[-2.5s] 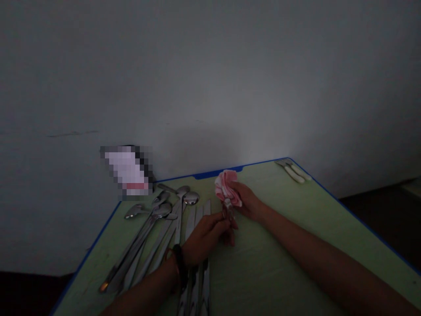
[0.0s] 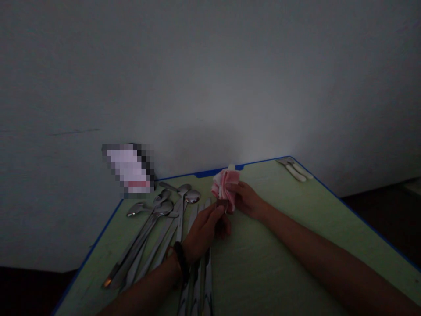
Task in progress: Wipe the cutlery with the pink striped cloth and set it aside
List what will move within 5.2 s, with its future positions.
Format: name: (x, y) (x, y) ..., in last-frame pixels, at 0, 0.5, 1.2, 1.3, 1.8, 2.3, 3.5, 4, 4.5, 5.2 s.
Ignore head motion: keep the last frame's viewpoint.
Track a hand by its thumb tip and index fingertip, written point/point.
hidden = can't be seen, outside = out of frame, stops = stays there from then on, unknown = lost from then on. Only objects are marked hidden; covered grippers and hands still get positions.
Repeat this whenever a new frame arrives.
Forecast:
pink striped cloth: (225, 187) (224, 187) (229, 184) (228, 185) (224, 191) (226, 187) (235, 182) stops
left hand: (225, 206)/(230, 215) (229, 210)/(232, 218) (227, 216)/(232, 225) (226, 218)/(232, 226) (225, 209)/(230, 217) (226, 209)/(229, 224) (227, 209)/(228, 225) (228, 211)/(228, 229) (226, 208)/(229, 222) (227, 208)/(230, 222)
right hand: (226, 186)/(221, 188) (225, 187)/(220, 190) (234, 173)/(222, 182) (229, 178)/(223, 185) (221, 193)/(218, 191) (228, 181)/(221, 187) (241, 170)/(232, 175) unknown

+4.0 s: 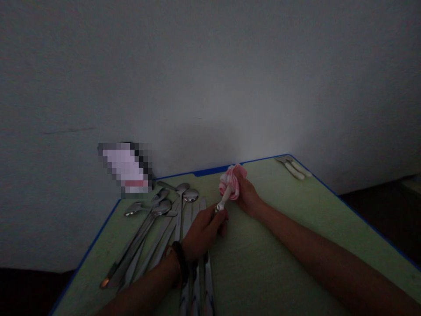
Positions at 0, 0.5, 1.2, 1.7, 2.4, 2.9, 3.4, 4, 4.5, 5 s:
pink striped cloth: (234, 181) (235, 181) (235, 182) (231, 189) (243, 185) (244, 184) (241, 183) (242, 184) (221, 188) (215, 188)
white-handled fork: (224, 198) (227, 195) (227, 196) (213, 180) (274, 178) (282, 169) (283, 165) (286, 164) (287, 171) (287, 171)
left hand: (226, 210)/(227, 227) (225, 206)/(228, 220) (225, 207)/(229, 220) (210, 195)/(214, 206) (238, 191)/(236, 180) (241, 203)/(245, 188) (241, 204)/(245, 189) (241, 207)/(246, 189) (193, 205)/(193, 201) (169, 214)/(162, 203)

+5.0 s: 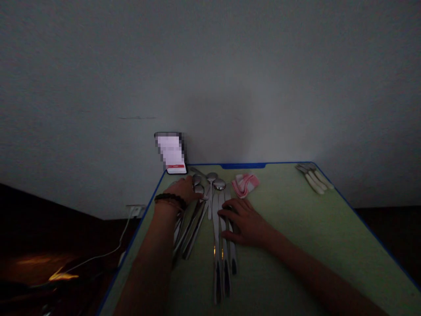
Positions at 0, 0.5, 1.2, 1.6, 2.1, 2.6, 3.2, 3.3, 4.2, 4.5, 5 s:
pink striped cloth: (245, 184) (245, 184) (245, 184) (245, 184) (245, 184) (248, 191) (279, 164) (281, 166) (260, 166) (262, 162) (258, 168)
long steel spoon: (189, 224) (187, 224) (187, 222) (192, 220) (207, 206) (224, 191) (248, 172) (263, 171) (257, 167) (265, 159) (266, 162)
left hand: (202, 196)/(195, 186) (193, 201)/(192, 192) (198, 198)/(191, 204) (206, 192)/(198, 198) (217, 183)/(214, 190) (228, 183)/(223, 191) (230, 178)/(229, 189) (237, 182)/(234, 191) (244, 179)/(242, 188) (245, 173)/(243, 186) (250, 177)/(244, 187)
right hand: (224, 239)/(219, 214) (222, 259)/(212, 221) (221, 235)/(213, 215) (221, 234)/(214, 215) (225, 222)/(218, 212) (251, 193)/(251, 189) (278, 171)/(283, 168) (281, 174)/(281, 161) (275, 186)/(263, 169) (277, 168)/(262, 159) (257, 182)/(256, 172)

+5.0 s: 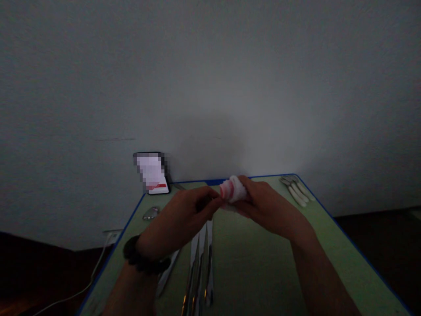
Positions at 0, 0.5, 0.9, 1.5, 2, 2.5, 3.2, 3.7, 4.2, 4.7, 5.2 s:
pink striped cloth: (232, 190) (247, 180) (233, 188) (255, 171) (249, 168) (258, 164) (252, 176) (243, 186) (238, 174) (238, 194) (263, 160)
long steel spoon: (214, 198) (222, 195) (218, 199) (225, 190) (232, 186) (228, 188) (211, 202) (209, 194) (210, 194) (215, 205) (226, 186)
left hand: (223, 201)/(221, 210) (223, 199)/(221, 209) (218, 200)/(215, 213) (216, 200)/(215, 208) (226, 198)/(225, 211) (222, 198)/(217, 213) (199, 209)/(190, 223) (194, 203)/(191, 216) (198, 202)/(189, 219) (208, 206)/(196, 225) (211, 195)/(203, 214)
right hand: (232, 204)/(232, 193) (247, 188)/(248, 164) (239, 193)/(235, 175) (257, 178)/(260, 182) (250, 167)/(239, 159) (254, 161)/(247, 164) (250, 182)/(259, 157) (250, 180)/(233, 179) (255, 183)/(244, 170) (246, 202)/(241, 192) (269, 162)/(256, 168)

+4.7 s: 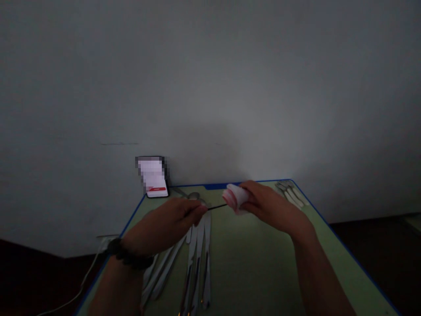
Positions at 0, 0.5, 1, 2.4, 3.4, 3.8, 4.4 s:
pink striped cloth: (236, 197) (258, 166) (244, 178) (231, 193) (233, 209) (252, 201) (260, 196)
long steel spoon: (214, 208) (225, 189) (231, 191) (233, 195) (226, 207) (229, 199) (236, 201)
left hand: (207, 208)/(195, 227) (210, 197)/(202, 216) (228, 196)/(224, 217) (202, 196)/(201, 203) (229, 196)/(222, 212) (189, 173)/(190, 190) (207, 200)/(213, 202)
right hand: (243, 205)/(239, 196) (264, 167)/(252, 173) (244, 174)/(236, 174) (228, 190)/(230, 203) (227, 213)/(235, 219) (251, 209)/(251, 211) (257, 207)/(259, 206)

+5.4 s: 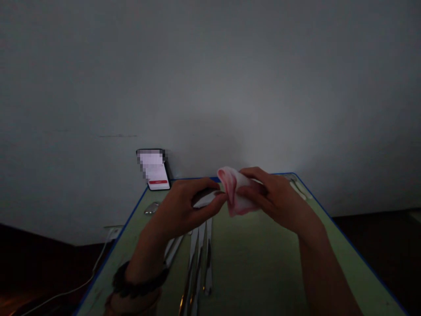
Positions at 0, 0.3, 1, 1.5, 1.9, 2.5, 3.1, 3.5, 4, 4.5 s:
pink striped cloth: (237, 190) (236, 200) (255, 200) (248, 206) (242, 187) (233, 192) (240, 181) (231, 197) (246, 216) (240, 220)
long steel spoon: (236, 193) (235, 198) (236, 196) (237, 197) (227, 185) (227, 188) (223, 185) (224, 192) (237, 208) (235, 214)
left hand: (223, 199)/(223, 195) (228, 199)/(225, 200) (219, 196)/(213, 199) (220, 196)/(213, 201) (210, 183)/(206, 200) (222, 188)/(219, 198) (218, 186)/(211, 203) (220, 196)/(222, 193) (230, 211)/(228, 204) (230, 214)/(226, 211)
right hand: (241, 192)/(237, 179) (233, 207)/(234, 200) (264, 186)/(248, 180) (256, 233)/(234, 188) (263, 199)/(238, 170) (243, 203)/(226, 171) (249, 186)/(250, 176) (230, 231)/(239, 210) (247, 214)/(234, 196) (240, 220)/(230, 213)

